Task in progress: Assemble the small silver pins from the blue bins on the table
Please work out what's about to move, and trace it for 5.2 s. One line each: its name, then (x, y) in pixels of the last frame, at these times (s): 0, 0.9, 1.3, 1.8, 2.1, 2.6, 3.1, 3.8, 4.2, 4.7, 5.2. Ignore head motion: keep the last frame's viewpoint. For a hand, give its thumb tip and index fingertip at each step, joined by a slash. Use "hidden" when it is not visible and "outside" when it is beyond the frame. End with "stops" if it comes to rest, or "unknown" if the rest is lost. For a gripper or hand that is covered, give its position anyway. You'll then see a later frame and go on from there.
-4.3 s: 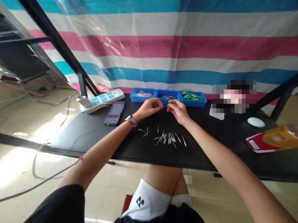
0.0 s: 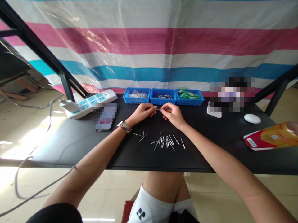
small silver pin: (143, 138) (143, 138) (143, 138) (143, 138) (143, 138) (143, 138) (143, 138) (143, 138) (143, 138) (143, 138) (155, 116)
left hand: (159, 108)/(155, 114) (158, 107)/(156, 113) (158, 108)/(156, 113) (158, 106)/(154, 115) (158, 109)/(156, 112) (157, 106)/(155, 114) (159, 110)/(156, 111) (156, 103)/(155, 113) stops
right hand: (159, 110)/(162, 110) (160, 107)/(162, 110) (160, 106)/(162, 110) (160, 110)/(163, 111) (160, 108)/(163, 111) (159, 109)/(162, 108) (160, 108)/(162, 110) (163, 104)/(165, 105) (169, 105)/(165, 104) (148, 132)/(141, 135) (159, 117)/(157, 118)

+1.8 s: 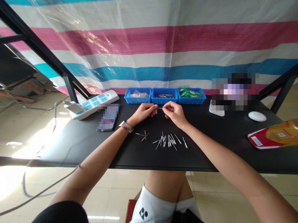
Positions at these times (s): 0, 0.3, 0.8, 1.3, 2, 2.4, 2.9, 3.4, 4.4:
small silver pin: (145, 137) (145, 137) (145, 137) (145, 137) (145, 137) (145, 137) (145, 137) (156, 115) (160, 108)
right hand: (162, 109)/(164, 110) (161, 107)/(164, 110) (161, 108)/(163, 107) (161, 107)/(164, 109) (164, 104)/(167, 104) (170, 104)/(166, 103) (150, 132)/(143, 134) (160, 116)/(158, 117) (162, 106)/(163, 110)

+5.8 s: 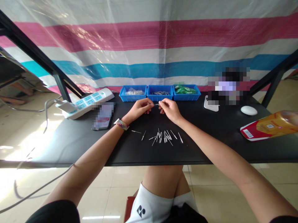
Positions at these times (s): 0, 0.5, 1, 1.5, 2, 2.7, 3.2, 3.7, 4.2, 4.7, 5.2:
small silver pin: (180, 138) (180, 138) (180, 138) (180, 138) (180, 138) (180, 138) (180, 138) (181, 138) (178, 123) (156, 105) (156, 105)
right hand: (158, 101)/(160, 106) (158, 104)/(159, 104) (157, 104)/(159, 104) (160, 103)/(162, 103) (170, 95)/(170, 95) (198, 159)/(192, 158) (187, 141)/(193, 151) (182, 142)/(183, 141) (181, 126)/(181, 127) (156, 104)/(158, 104) (156, 106)/(159, 104)

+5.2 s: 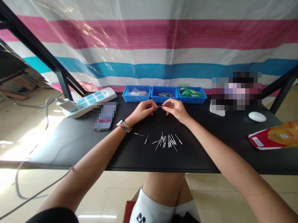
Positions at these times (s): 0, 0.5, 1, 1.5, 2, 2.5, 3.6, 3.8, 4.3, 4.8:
small silver pin: (147, 139) (147, 139) (147, 139) (147, 139) (147, 139) (147, 139) (146, 141) (146, 141) (160, 110) (160, 107)
left hand: (159, 108)/(157, 109) (159, 108)/(157, 107) (159, 105)/(156, 111) (159, 106)/(157, 110) (159, 105)/(157, 109) (159, 106)/(156, 111) (156, 101)/(156, 111) (156, 101)/(156, 111) (158, 105)/(156, 112) (160, 109)/(158, 111)
right hand: (160, 108)/(163, 106) (162, 105)/(163, 108) (162, 105)/(164, 107) (162, 104)/(163, 108) (163, 105)/(165, 106) (162, 108)/(165, 107) (149, 142)/(147, 144) (148, 141)/(148, 143) (163, 109)/(166, 109) (161, 106)/(163, 107)

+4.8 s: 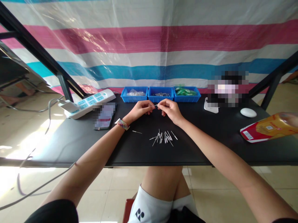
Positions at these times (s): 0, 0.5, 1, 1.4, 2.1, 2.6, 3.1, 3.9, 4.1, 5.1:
small silver pin: (156, 106) (157, 105) (157, 105) (157, 105) (158, 105) (166, 90) hidden hidden hidden hidden
small silver pin: hidden hidden (160, 133) (160, 133) (160, 133) (160, 133) (160, 133) (159, 115) (158, 110) (157, 107)
right hand: (157, 104)/(159, 106) (158, 104)/(160, 105) (159, 104)/(161, 105) (158, 103)/(161, 105) (159, 103)/(162, 105) (168, 97)/(166, 94) (164, 128)/(159, 131) (162, 116)/(161, 115) (160, 112)/(160, 110) (158, 108)/(158, 104)

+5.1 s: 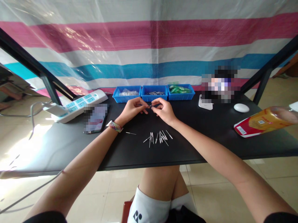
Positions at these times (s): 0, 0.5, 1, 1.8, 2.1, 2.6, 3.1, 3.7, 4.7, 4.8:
small silver pin: (131, 133) (131, 133) (131, 133) (131, 133) (130, 134) (148, 126) (147, 124) (150, 106) stops
left hand: (150, 106)/(146, 107) (148, 102)/(146, 109) (148, 104)/(146, 109) (145, 100)/(144, 110) (144, 98)/(144, 109) (145, 99)/(144, 109) (145, 100)/(144, 109) (150, 108)/(147, 106) (149, 105)/(146, 108) (149, 104)/(146, 110)
right hand: (151, 108)/(151, 104) (150, 104)/(153, 106) (150, 105)/(153, 103) (156, 103)/(153, 104) (133, 140)/(127, 137) (148, 121)/(143, 123) (150, 120)/(149, 123) (152, 110)/(152, 106) (151, 102)/(154, 105) (150, 105)/(154, 104)

